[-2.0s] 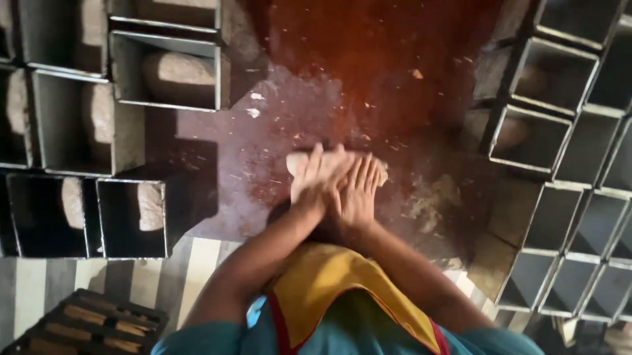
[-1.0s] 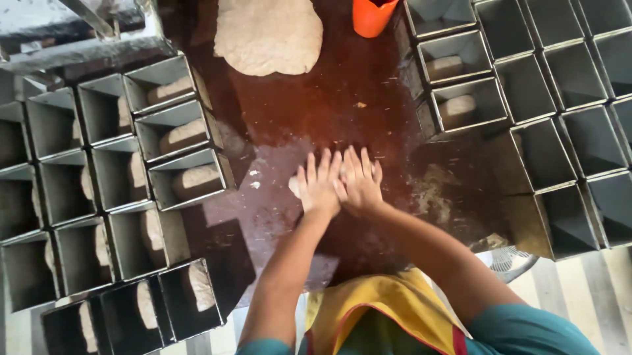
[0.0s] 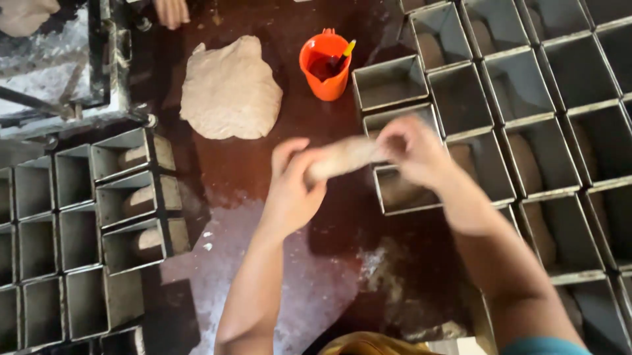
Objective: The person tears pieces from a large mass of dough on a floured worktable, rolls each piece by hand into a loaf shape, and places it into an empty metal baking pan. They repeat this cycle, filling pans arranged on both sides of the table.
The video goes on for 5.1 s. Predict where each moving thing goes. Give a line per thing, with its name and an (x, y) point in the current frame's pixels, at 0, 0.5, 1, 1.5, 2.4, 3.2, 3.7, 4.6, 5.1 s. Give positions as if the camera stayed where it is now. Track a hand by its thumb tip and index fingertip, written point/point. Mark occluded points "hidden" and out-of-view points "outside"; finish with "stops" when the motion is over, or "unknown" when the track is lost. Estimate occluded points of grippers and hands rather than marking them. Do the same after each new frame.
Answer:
dough piece shaped into a loaf: (344, 158) (402, 114) stops
pale dough piece: hidden hidden hidden (318, 203) (270, 302) (274, 281) (276, 287) (272, 288) (262, 279)
left hand: (320, 180)/(319, 153) (374, 115)/(378, 94) (267, 282)/(246, 274) (249, 294)/(221, 288) (247, 322)/(242, 293) (254, 234)/(250, 222) (312, 282)/(308, 249) (244, 296)/(227, 289) (283, 298)/(270, 271)
right hand: (383, 150)/(383, 139) (430, 82)/(430, 85) (409, 88)/(418, 82) (334, 181)/(337, 170) (272, 304)/(267, 287) (311, 291)/(315, 289) (325, 295)/(331, 284) (281, 324)/(279, 283) (262, 259)/(257, 258)

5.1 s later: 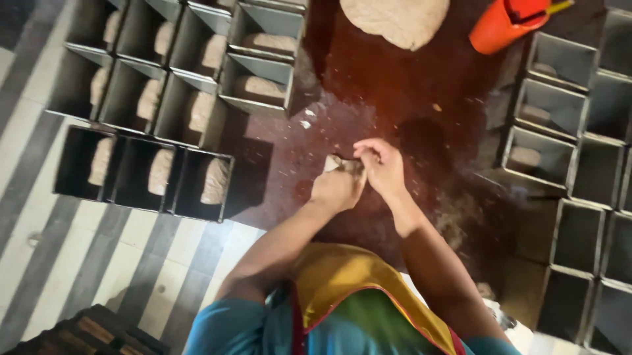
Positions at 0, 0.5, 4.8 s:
pale dough piece: (345, 169) (338, 183) (369, 203)
left hand: (362, 191)/(353, 165) (371, 188)/(367, 150) (381, 182)/(382, 165)
right hand: (364, 148)/(359, 146) (326, 169)/(329, 163) unknown

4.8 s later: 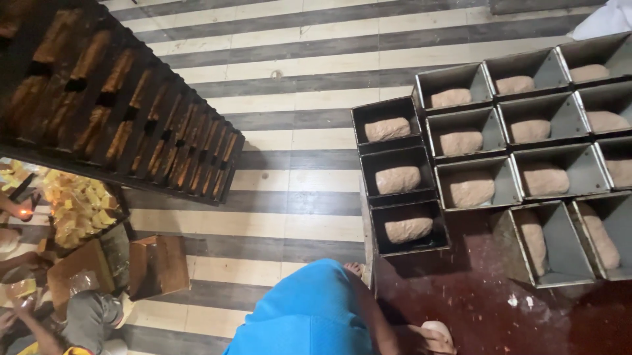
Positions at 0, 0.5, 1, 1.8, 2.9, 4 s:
pale dough piece: (436, 338) (475, 327) (531, 303) (531, 337) outside outside
left hand: outside/(498, 351) outside (531, 283)/(547, 275) outside/(594, 329) outside outside

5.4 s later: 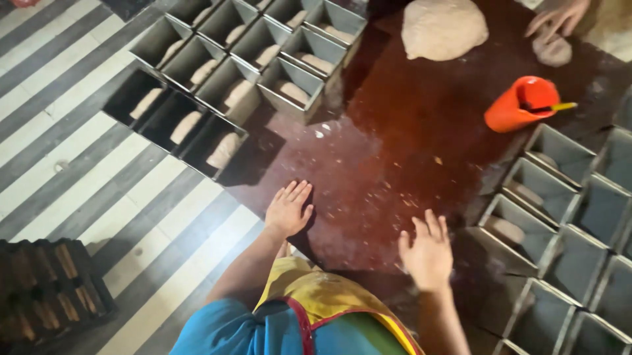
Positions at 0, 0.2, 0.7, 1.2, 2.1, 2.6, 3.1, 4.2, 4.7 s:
pale dough piece: hidden hidden hidden outside outside outside hidden (411, 145) (335, 216)
left hand: (310, 206)/(308, 183) (312, 199)/(310, 174) (306, 197)/(300, 168) (310, 178)/(298, 151) (313, 177)/(302, 151) (314, 178)/(302, 151) (314, 178)/(301, 152) (316, 198)/(306, 171) (318, 199)/(316, 180)
right hand: (403, 234)/(415, 218) (356, 232)/(381, 215) (354, 227)/(379, 210) (354, 221)/(379, 202) (355, 222)/(381, 203) (356, 223)/(382, 204) (357, 221)/(383, 201) (404, 147)/(425, 140) (331, 250)/(322, 232)

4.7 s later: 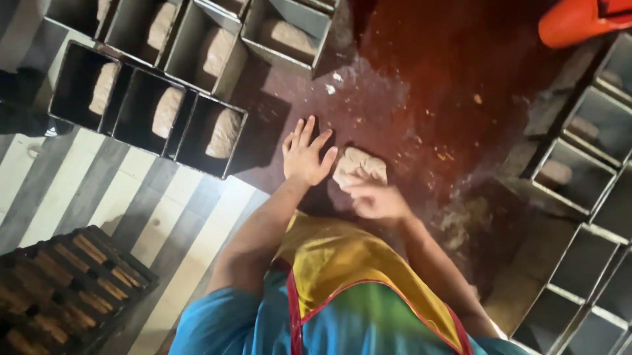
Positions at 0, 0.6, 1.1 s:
left hand: (332, 150)/(325, 128) (323, 167)/(319, 149) (375, 194)/(364, 173)
right hand: (358, 204)/(345, 187) (403, 189)/(407, 179) (383, 151)/(379, 146)

